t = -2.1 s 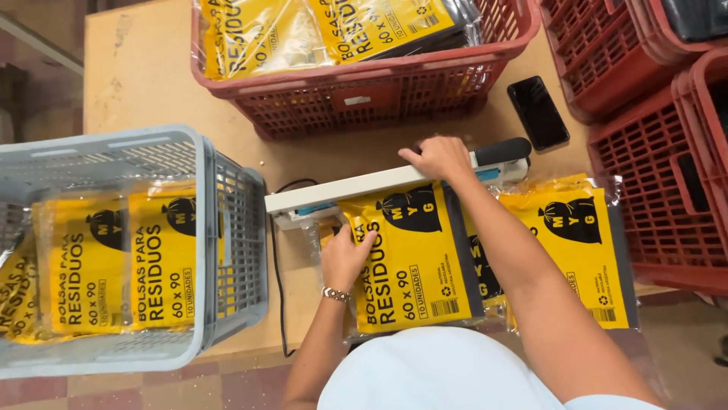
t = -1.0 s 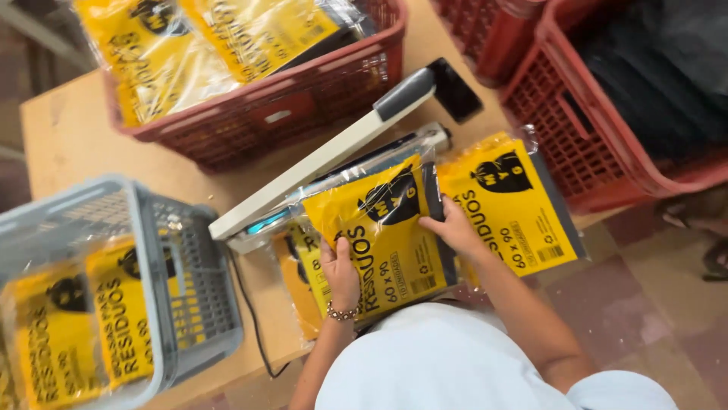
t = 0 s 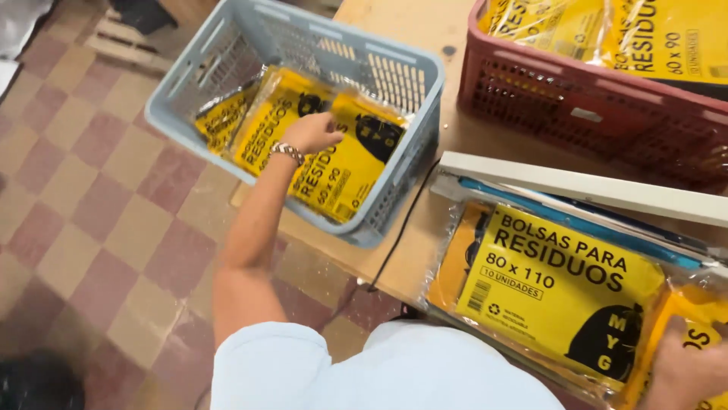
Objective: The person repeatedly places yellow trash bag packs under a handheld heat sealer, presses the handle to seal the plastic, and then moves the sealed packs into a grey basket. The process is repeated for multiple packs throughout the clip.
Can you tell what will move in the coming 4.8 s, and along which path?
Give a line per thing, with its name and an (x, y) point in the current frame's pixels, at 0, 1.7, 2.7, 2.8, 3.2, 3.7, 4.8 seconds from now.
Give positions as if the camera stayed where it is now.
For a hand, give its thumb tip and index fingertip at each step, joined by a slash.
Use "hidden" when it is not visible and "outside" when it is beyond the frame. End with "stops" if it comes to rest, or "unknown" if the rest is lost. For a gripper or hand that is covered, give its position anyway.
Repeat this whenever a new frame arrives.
white heat sealer arm with grey grip: (626, 191) (626, 191) (626, 191) (626, 191) (603, 196) (583, 205) (576, 207)
yellow 60x90 trash bag pack: (696, 347) outside stops
yellow 60x90 trash bag pack: (347, 159) (527, 291) (524, 286) (528, 284) (520, 286) (520, 287) (536, 289)
left hand: (346, 136)/(330, 140) (493, 233)/(484, 249) (490, 206)/(488, 210) (489, 203)/(486, 208) (485, 203)/(483, 206) (479, 204)/(472, 218) (523, 240)/(493, 242)
right hand: (667, 309)/(705, 321) (575, 317)/(630, 283) (626, 240)/(625, 249) (634, 239)/(636, 247) (610, 169)/(627, 174) (595, 182)/(605, 205) (599, 182)/(606, 200)

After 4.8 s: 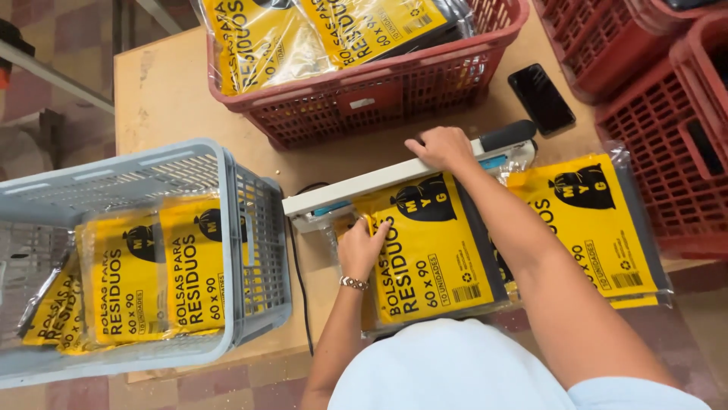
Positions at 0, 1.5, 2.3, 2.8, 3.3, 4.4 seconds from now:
yellow 60x90 trash bag pack: (430, 248) (591, 242) (561, 263) (675, 269) outside (253, 11)
stack of yellow trash bag packs: (586, 240) (583, 250) (555, 262) (667, 268) outside (256, 18)
yellow 60x90 trash bag pack: (196, 268) (196, 268) (196, 268) (196, 268) (196, 268) (220, 262)
left hand: (390, 222)/(374, 238) (576, 195)/(569, 179) (571, 194)/(560, 181) (660, 204)/(663, 208) unknown
right hand: (406, 142)/(425, 148) (620, 235)/(638, 213) (594, 293)/(596, 300) unknown

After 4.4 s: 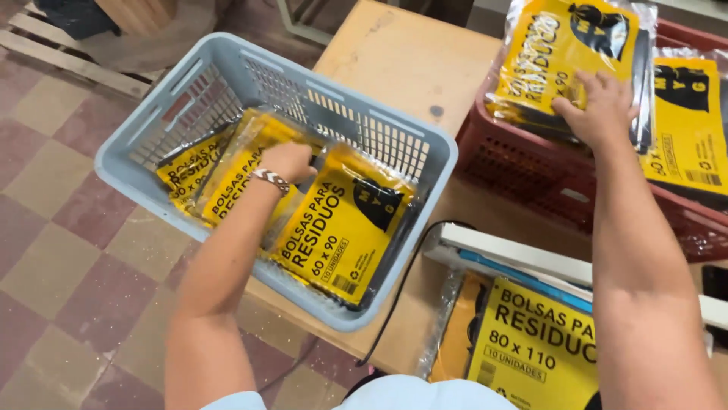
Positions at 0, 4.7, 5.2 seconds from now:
yellow 60x90 trash bag pack: (569, 63) (523, 95) (523, 95)
stack of yellow trash bag packs: (569, 71) (516, 100) (516, 100)
yellow 60x90 trash bag pack: (341, 225) (513, 351) (501, 362)
left hand: (317, 173)/(305, 165) (502, 286)/(499, 287) (480, 346)/(472, 335)

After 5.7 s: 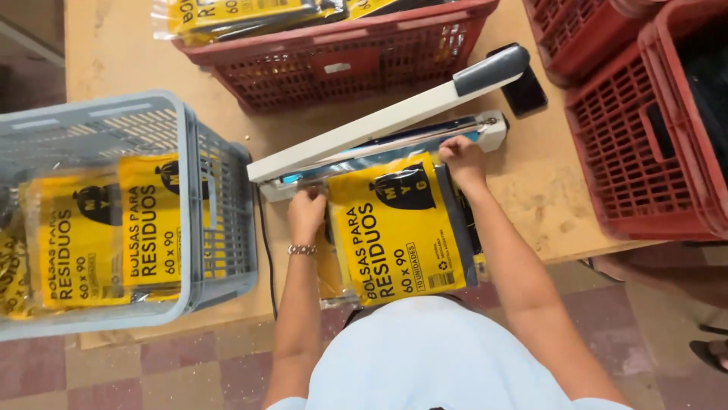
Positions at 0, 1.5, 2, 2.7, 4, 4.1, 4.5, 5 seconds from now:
white heat sealer arm with grey grip: (384, 122) (371, 141) (371, 139) (377, 138) (383, 122) stops
yellow 60x90 trash bag pack: (398, 231) (393, 220) (396, 221) (395, 222) (479, 219) (503, 214) (528, 206) (534, 199)
yellow 60x90 trash bag pack: (154, 222) (154, 222) (154, 222) (154, 222) (154, 222) (154, 222) (154, 222) (178, 217)
left hand: (326, 195)/(323, 194) (333, 189)/(331, 196) (342, 191)/(336, 200) (349, 191)/(338, 205) (405, 176)/(404, 177) (406, 187)/(406, 187) (211, 205)/(212, 215) (119, 188)/(104, 196)
right hand: (439, 150)/(441, 147) (370, 122)/(395, 128) (372, 123)/(397, 130) (375, 111)/(387, 111) (513, 177)/(527, 160) (536, 175)/(552, 157) (539, 188)/(569, 170) (498, 232)/(509, 204)

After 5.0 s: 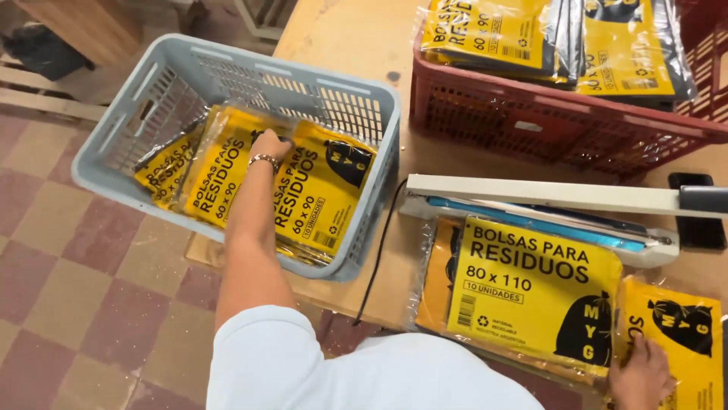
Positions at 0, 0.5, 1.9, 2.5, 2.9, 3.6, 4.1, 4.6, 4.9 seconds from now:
white heat sealer arm with grey grip: (580, 195) (580, 195) (580, 195) (580, 195) (551, 208) (541, 210) (541, 213) (570, 207) (588, 206)
yellow 60x90 trash bag pack: (673, 342) (676, 372) stops
yellow 60x90 trash bag pack: (321, 188) (320, 182) (521, 289) (517, 287) (508, 291) (520, 292) (519, 294) (517, 293) (540, 301)
left hand: (294, 144)/(277, 144) (281, 120)/(284, 129) (472, 225)/(470, 227) (459, 222)/(458, 225) (451, 225)/(448, 233) (484, 237)/(469, 241) (487, 238)/(467, 244) (473, 239)/(462, 242) (495, 246)/(499, 259)
right hand: (615, 354)/(639, 332) (621, 323)/(640, 317) (600, 243)/(596, 254) (591, 203)/(603, 210) (561, 187)/(571, 198) (549, 191)/(565, 203) (550, 192)/(567, 206) (582, 187)/(590, 195) (585, 271)/(614, 257)

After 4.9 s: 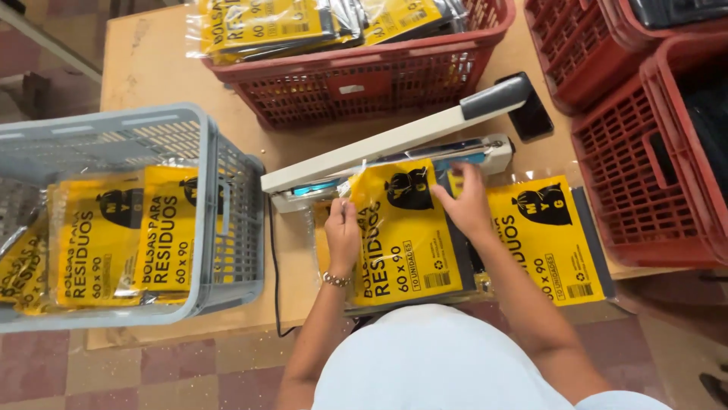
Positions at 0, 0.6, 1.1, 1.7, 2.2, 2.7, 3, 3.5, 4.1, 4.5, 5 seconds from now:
yellow 60x90 trash bag pack: (407, 233) (478, 239) (529, 236) (554, 239) stops
yellow 60x90 trash bag pack: (171, 231) (171, 231) (171, 231) (171, 231) (171, 231) (170, 219) (47, 184) (335, 307) (409, 243) (408, 233) (402, 235)
left hand: (349, 203)/(359, 213) (416, 186)/(420, 185) (449, 189)/(446, 191) (185, 229)/(201, 240) (149, 196)/(121, 191) (134, 167)/(138, 167) (8, 154)/(13, 163) (252, 333)/(253, 322) (345, 199)/(342, 200) (332, 188)/(334, 187) (329, 189)/(333, 189)
right hand: (431, 191)/(449, 169) (517, 243)/(528, 219) (573, 243)/(585, 229) (538, 231)/(562, 215) (509, 228)/(521, 219) (488, 252)/(492, 243) (426, 249)/(428, 240) (377, 276)/(392, 232) (444, 183)/(448, 183) (440, 155)/(447, 155) (381, 117)/(403, 115)

